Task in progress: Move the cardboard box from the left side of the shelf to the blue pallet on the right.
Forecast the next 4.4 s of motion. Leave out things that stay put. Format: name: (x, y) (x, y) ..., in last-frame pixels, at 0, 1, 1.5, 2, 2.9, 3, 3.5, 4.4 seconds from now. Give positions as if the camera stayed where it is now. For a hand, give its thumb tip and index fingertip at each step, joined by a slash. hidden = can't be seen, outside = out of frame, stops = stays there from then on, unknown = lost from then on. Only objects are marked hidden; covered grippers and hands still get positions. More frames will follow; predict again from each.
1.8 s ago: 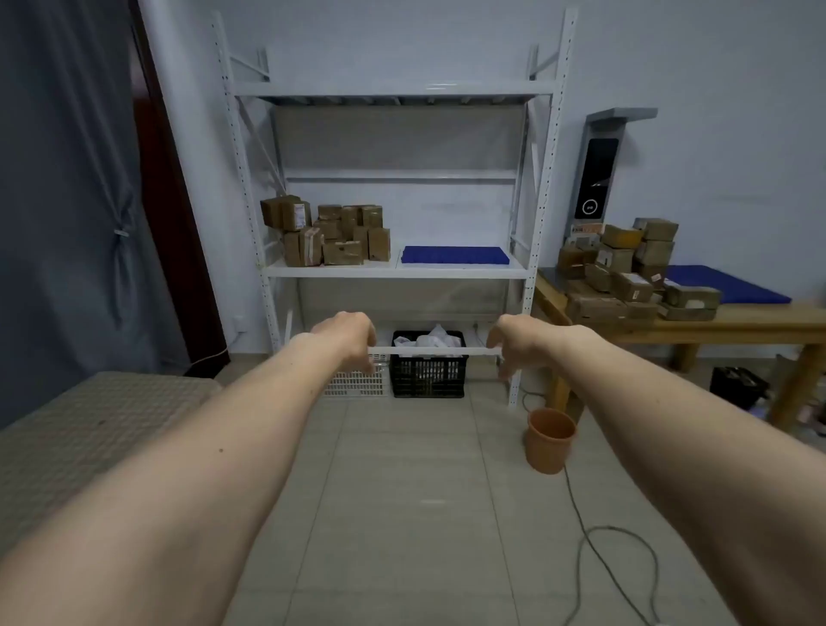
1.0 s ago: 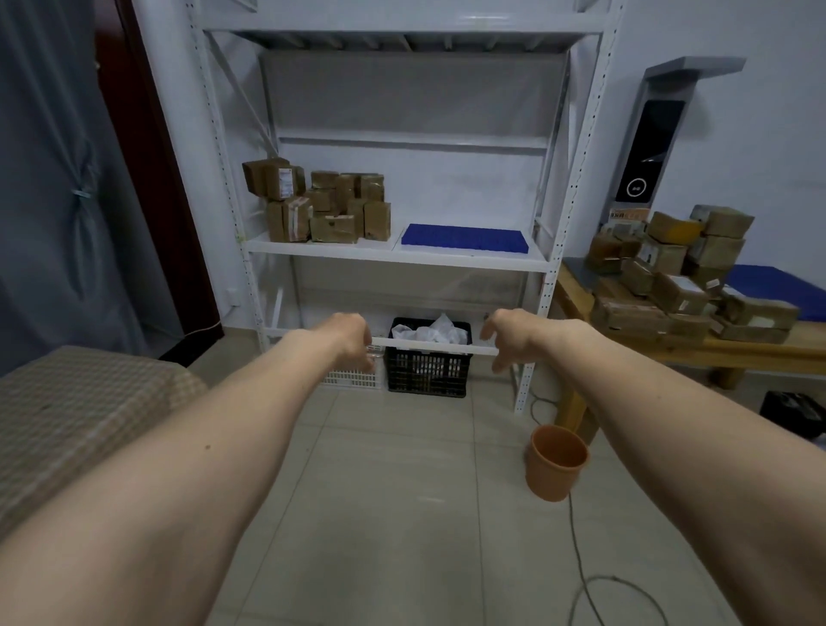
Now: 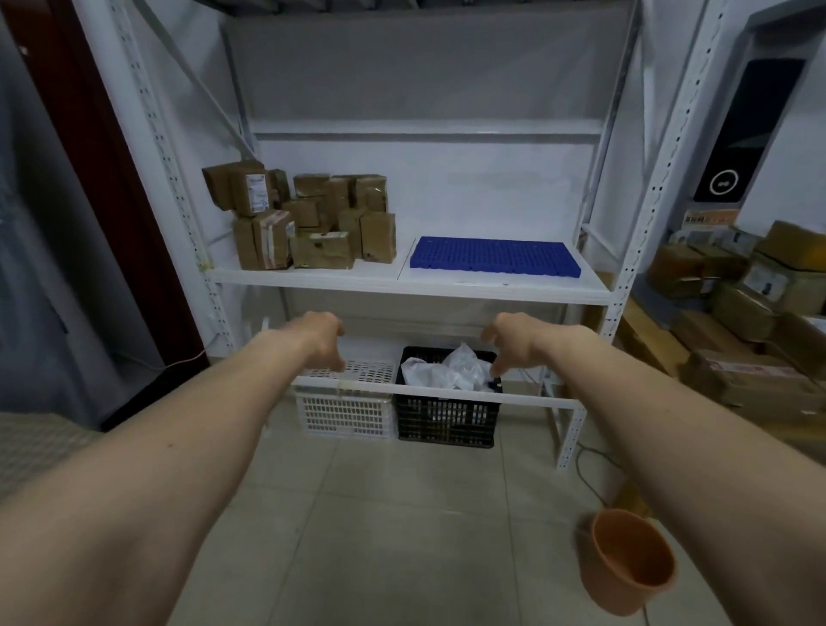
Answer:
short brown cardboard box with white label: (378, 236) (378, 236) (378, 236) (378, 236) (378, 235) (379, 236) (391, 214) (430, 230)
left hand: (346, 370)/(342, 328) (409, 273)/(396, 263) (389, 248)/(382, 240) (371, 223)/(366, 222) (371, 214)/(363, 211) (374, 218)/(361, 217) (392, 210)/(381, 212) (422, 243)/(417, 230)
right hand: (489, 374)/(480, 337) (466, 278)/(460, 265) (432, 251)/(430, 245) (403, 232)/(402, 228) (387, 220)/(390, 218) (387, 221)/(391, 220) (394, 204)/(400, 203) (436, 234)/(441, 225)

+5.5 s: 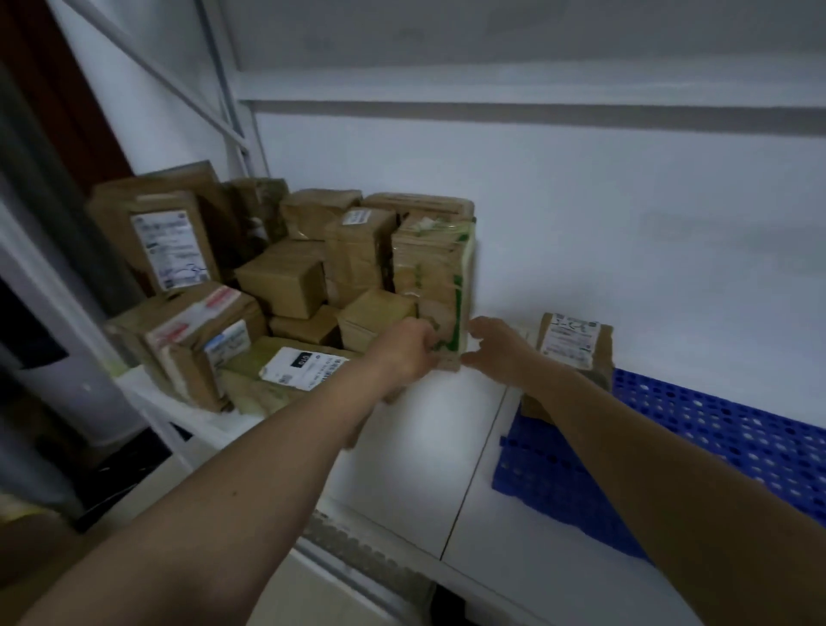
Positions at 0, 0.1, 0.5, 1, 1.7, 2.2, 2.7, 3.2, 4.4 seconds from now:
olive taped cardboard box with 010 label: (294, 381) (294, 381) (294, 381) (303, 390) (298, 388) (292, 407) (290, 366) (444, 248) outside
left hand: (438, 354)/(436, 347) (407, 356)/(409, 352) (294, 351)/(298, 347) (288, 401)/(266, 370) (281, 402)/(256, 384) (286, 386)/(284, 405) (282, 363)/(284, 359) (459, 258)/(448, 238) outside
right hand: (460, 353)/(463, 333) (439, 353)/(437, 344) (321, 350)/(321, 316) (337, 389)/(329, 384) (322, 386)/(338, 365) (307, 394)/(320, 396) (304, 353)/(322, 351) (472, 242)/(493, 227) outside

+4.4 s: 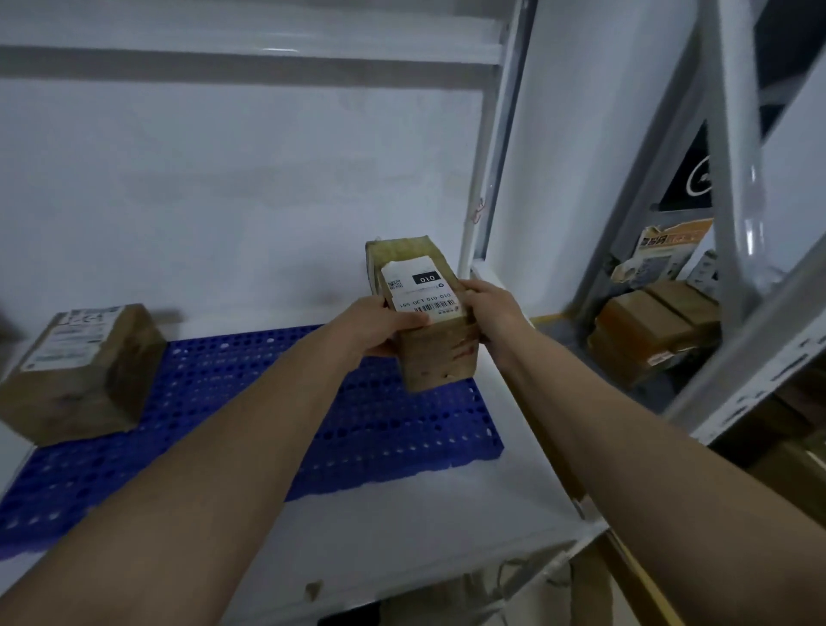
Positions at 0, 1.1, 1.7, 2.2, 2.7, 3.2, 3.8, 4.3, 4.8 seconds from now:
olive taped cardboard box with 010 label: (422, 311) (428, 330) (435, 331) (447, 320) stops
left hand: (431, 321)/(420, 308) (454, 377)/(444, 336) (450, 377)/(429, 349) (278, 389)/(257, 373) outside outside outside outside outside
right hand: (458, 296)/(449, 286) (474, 316)/(452, 329) (474, 310)/(455, 330) (296, 393)/(296, 351) (32, 509)/(29, 447) outside outside outside outside

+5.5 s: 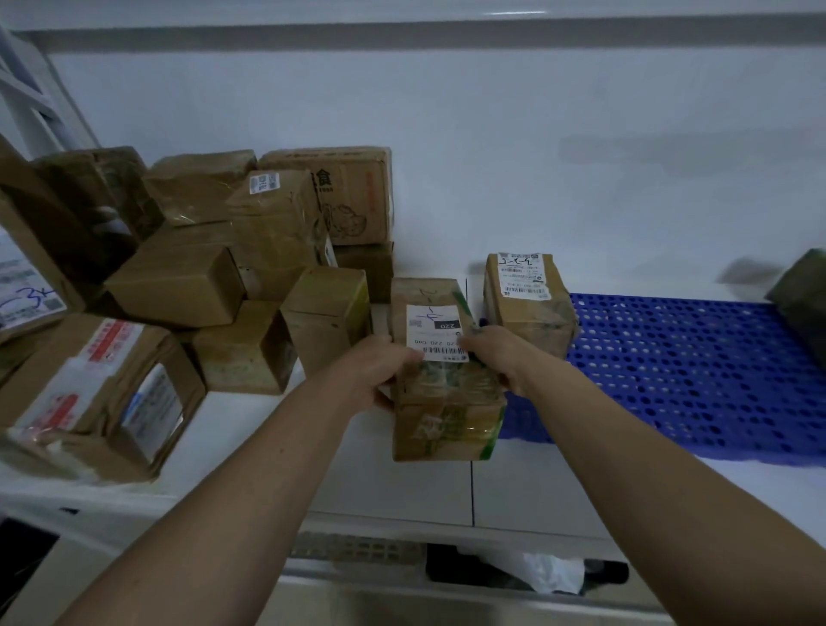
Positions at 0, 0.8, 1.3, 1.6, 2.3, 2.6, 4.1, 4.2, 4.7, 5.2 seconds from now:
long cardboard box with green print: (443, 368) (519, 264) (644, 324) (712, 342) (782, 355) (779, 365) (786, 329) stops
left hand: (423, 356)/(424, 354) (509, 286)/(503, 250) (651, 336)/(630, 301) (734, 354)/(702, 319) outside outside/(824, 329) (632, 362)/(607, 347) (583, 366)/(557, 345) (328, 350)/(328, 342) (246, 361)/(245, 358)
right hand: (458, 344)/(453, 357) (558, 262)/(547, 254) (708, 311)/(691, 309) (799, 333)/(764, 332) outside outside (673, 359)/(649, 319) (632, 360)/(609, 324) (363, 348)/(349, 314) (248, 335)/(249, 343)

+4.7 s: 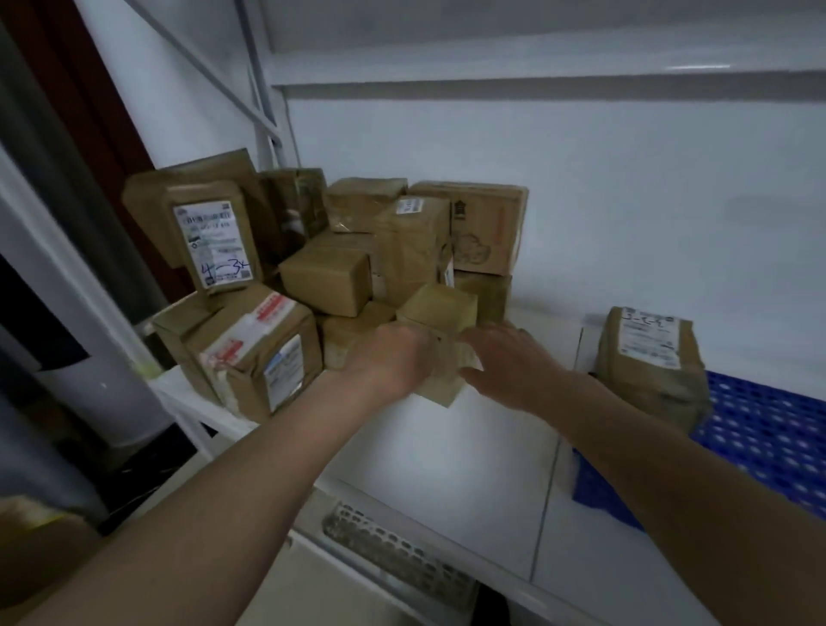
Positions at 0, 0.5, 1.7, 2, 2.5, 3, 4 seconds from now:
long brown cardboard box with small 78-2-4209 sticker: (413, 248) (413, 248) (425, 240) (427, 204) (391, 193) (388, 227) (708, 314)
left hand: (424, 356)/(426, 350) (357, 349)/(357, 347) (412, 173)/(414, 201) (407, 125)/(416, 161) (329, 118)/(379, 167) (357, 167)/(376, 192) (698, 303)/(717, 288)
right hand: (455, 363)/(451, 330) (364, 328)/(363, 336) (444, 176)/(430, 207) (460, 142)/(437, 166) (413, 198)/(414, 168) (406, 156)/(403, 186) (801, 326)/(737, 311)

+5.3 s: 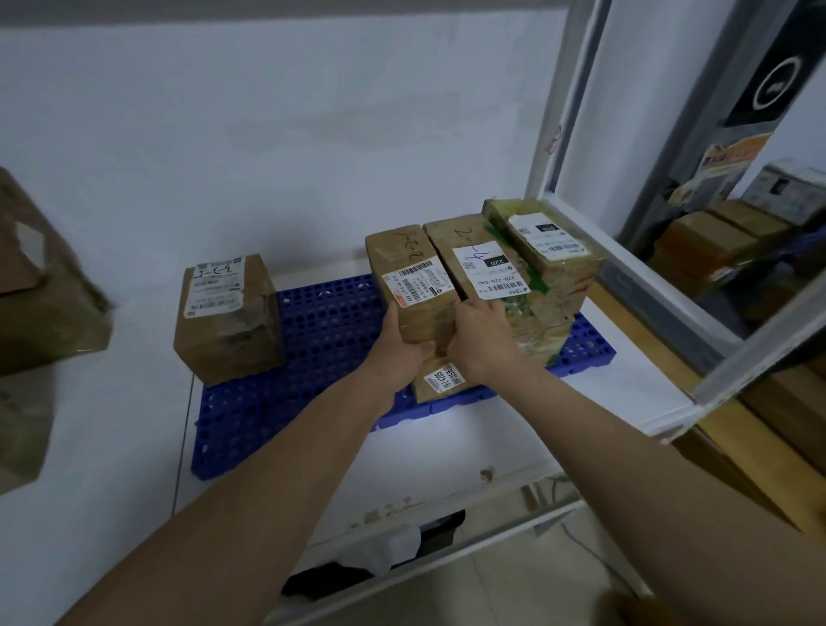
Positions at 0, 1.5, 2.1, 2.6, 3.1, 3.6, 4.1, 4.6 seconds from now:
long brown cardboard box with small 78-2-4209 sticker: (418, 303) (388, 298) stops
left hand: (443, 345)/(413, 296) outside outside outside outside outside outside outside
right hand: (457, 337)/(456, 329) outside outside outside outside outside outside outside

